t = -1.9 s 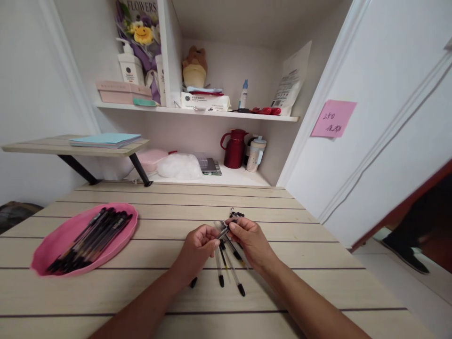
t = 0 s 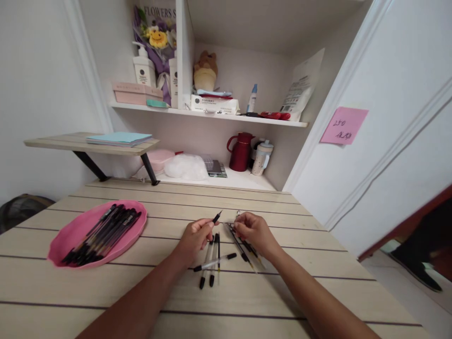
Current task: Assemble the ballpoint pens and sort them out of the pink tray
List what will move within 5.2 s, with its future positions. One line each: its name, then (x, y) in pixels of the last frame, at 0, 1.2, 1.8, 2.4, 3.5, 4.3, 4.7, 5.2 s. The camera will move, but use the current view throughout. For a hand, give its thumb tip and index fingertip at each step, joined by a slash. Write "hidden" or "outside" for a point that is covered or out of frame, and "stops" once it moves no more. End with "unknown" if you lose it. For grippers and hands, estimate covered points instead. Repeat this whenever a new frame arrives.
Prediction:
clear ballpoint pen with black grip: (215, 262) (236, 286) (225, 256) stops
small silver pen tip: hidden hidden (228, 224) (226, 209) hidden hidden hidden hidden
left hand: (214, 224)/(218, 226) (213, 224)/(218, 225) (212, 221)/(217, 222) (216, 225)/(221, 227) (217, 227)/(222, 227) (217, 226)/(221, 233) stops
right hand: (235, 224)/(236, 227) outside (233, 233)/(231, 233) (227, 212)/(223, 207) (223, 216)/(223, 219) (224, 216)/(220, 215) (222, 220)/(222, 218) (223, 219)/(224, 220)

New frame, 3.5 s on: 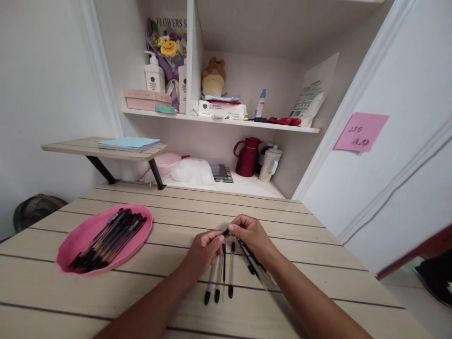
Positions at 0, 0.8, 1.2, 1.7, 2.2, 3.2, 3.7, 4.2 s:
clear ballpoint pen with black grip: (222, 236) (223, 236) (223, 236) (223, 236) (222, 236) (219, 234) (219, 233) (214, 230)
clear pen cap with black clip: hidden hidden hidden hidden hidden (254, 221) (231, 223) (228, 219)
left hand: (224, 237)/(229, 237) (224, 237)/(229, 244) (225, 237)/(228, 246) (224, 238)/(229, 243) (224, 238)/(229, 244) (220, 239)/(225, 231) (220, 239)/(224, 233) (216, 234)/(220, 229)
right hand: (230, 227)/(231, 229) (231, 227)/(227, 224) (230, 230)/(229, 228) (230, 230)/(232, 230) (231, 229)/(229, 226) (256, 226)/(255, 220) (250, 225)/(247, 225) (229, 224)/(230, 222)

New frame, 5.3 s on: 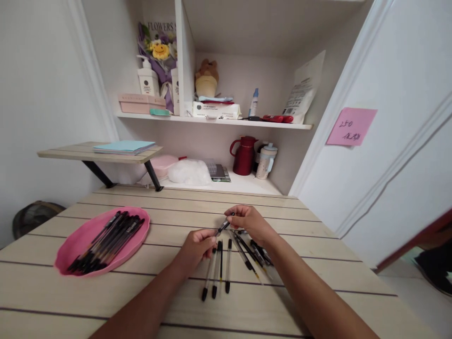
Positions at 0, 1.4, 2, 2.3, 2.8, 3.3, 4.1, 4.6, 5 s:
clear ballpoint pen with black grip: (216, 233) (126, 217) hidden hidden hidden hidden hidden hidden hidden
clear ballpoint pen with black grip: (210, 273) (210, 273) (210, 273) (212, 253) (209, 243) (209, 240) (215, 236) stops
clear ballpoint pen with black grip: (229, 266) (229, 266) (229, 266) (229, 266) (229, 266) (242, 275) (238, 267) stops
black ink refill: (221, 264) (221, 264) (221, 264) (221, 264) (221, 265) (228, 264) (239, 207) (237, 209) (230, 213)
clear pen cap with black clip: (225, 223) (131, 213) hidden hidden hidden hidden hidden hidden hidden
left hand: (217, 241)/(221, 237) (122, 222)/(123, 222) (208, 248)/(206, 246) (206, 262)/(210, 252) (205, 248)/(208, 245) (207, 248)/(209, 244) (216, 242)/(215, 238) stops
right hand: (229, 220)/(226, 214) (235, 206)/(233, 210) (240, 208)/(241, 211) (243, 211)/(243, 214) (226, 251)/(225, 249) (222, 249)/(223, 246) (241, 204)/(241, 202) (239, 205)/(239, 202) (231, 209)/(232, 207)

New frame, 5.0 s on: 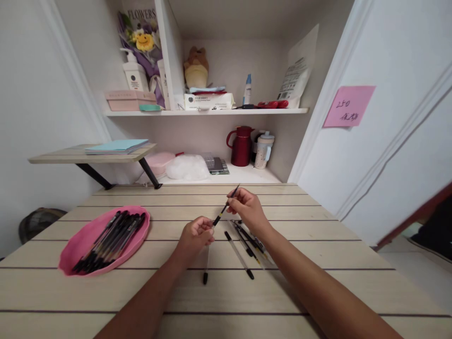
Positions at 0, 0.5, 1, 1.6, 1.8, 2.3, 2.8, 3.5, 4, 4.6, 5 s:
black ink refill: (227, 203) (218, 212) hidden hidden hidden hidden hidden hidden hidden hidden hidden
small silver pen tip: hidden hidden hidden hidden hidden hidden (244, 207) (222, 204) (221, 209) stops
left hand: (216, 231)/(213, 226) (215, 229)/(213, 224) (210, 222)/(205, 217) (215, 227)/(214, 223) (217, 228)/(215, 225) (216, 228)/(214, 224) (216, 228)/(214, 225) stops
right hand: (229, 200)/(230, 198) (228, 200)/(225, 201) (249, 211)/(246, 213) (253, 214)/(250, 213) (253, 214)/(250, 213) (250, 210)/(247, 211) (251, 212)/(247, 213) (225, 205)/(222, 202) (223, 212)/(220, 206) (222, 211)/(218, 209) (220, 214)/(222, 213)

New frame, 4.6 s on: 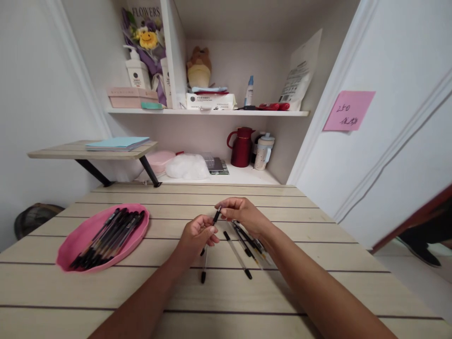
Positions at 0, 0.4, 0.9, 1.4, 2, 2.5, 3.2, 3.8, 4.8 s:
clear ballpoint pen with black grip: (213, 224) (213, 227) (213, 224) (214, 226) (203, 222) (200, 219) (220, 230) (223, 232) (191, 203)
small silver pen tip: (220, 208) (220, 209) (219, 209) (214, 206) (209, 203) (203, 197) (230, 217) hidden hidden
clear pen cap with black clip: hidden hidden hidden hidden hidden hidden (252, 204) (233, 223) (199, 196)
left hand: (217, 228)/(215, 225) (217, 230)/(215, 227) (217, 229)/(214, 227) (217, 229)/(217, 231) (209, 223)/(203, 219) (202, 215)/(207, 210) (221, 232)/(226, 227) (223, 236)/(229, 231) (192, 208)/(196, 204)
right hand: (221, 211)/(218, 209) (220, 213)/(222, 213) (220, 214)/(217, 209) (220, 212)/(217, 211) (242, 201)/(242, 206) (264, 225)/(259, 225) (252, 207)/(252, 205) (237, 218)/(232, 217) (236, 222)/(232, 223)

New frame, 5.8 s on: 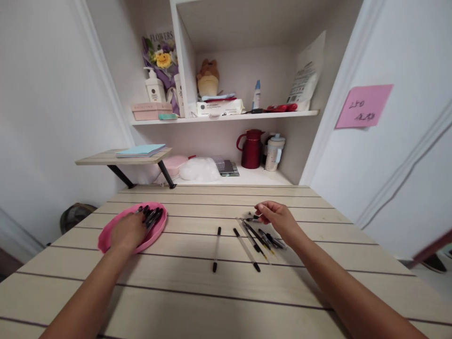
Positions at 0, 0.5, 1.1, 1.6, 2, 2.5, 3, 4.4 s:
clear ballpoint pen with black grip: (217, 250) (217, 250) (222, 236) (227, 234) (235, 235) (235, 236) (235, 236) (220, 222)
black ink refill: hidden hidden (251, 237) (251, 236) (257, 209) (258, 209) (258, 208) hidden
left hand: (143, 223)/(144, 224) (222, 239)/(221, 237) (216, 245)/(220, 239) (222, 242)/(226, 233) (236, 244)/(238, 240) (235, 245)/(237, 240) (234, 245)/(237, 240) (226, 227)/(225, 223)
right hand: (258, 206)/(256, 210) (263, 210)/(264, 214) (256, 231)/(259, 233) (256, 226)/(257, 230) (258, 207)/(257, 205) (257, 208)/(256, 206) (258, 208)/(257, 206) (239, 215)/(239, 217)

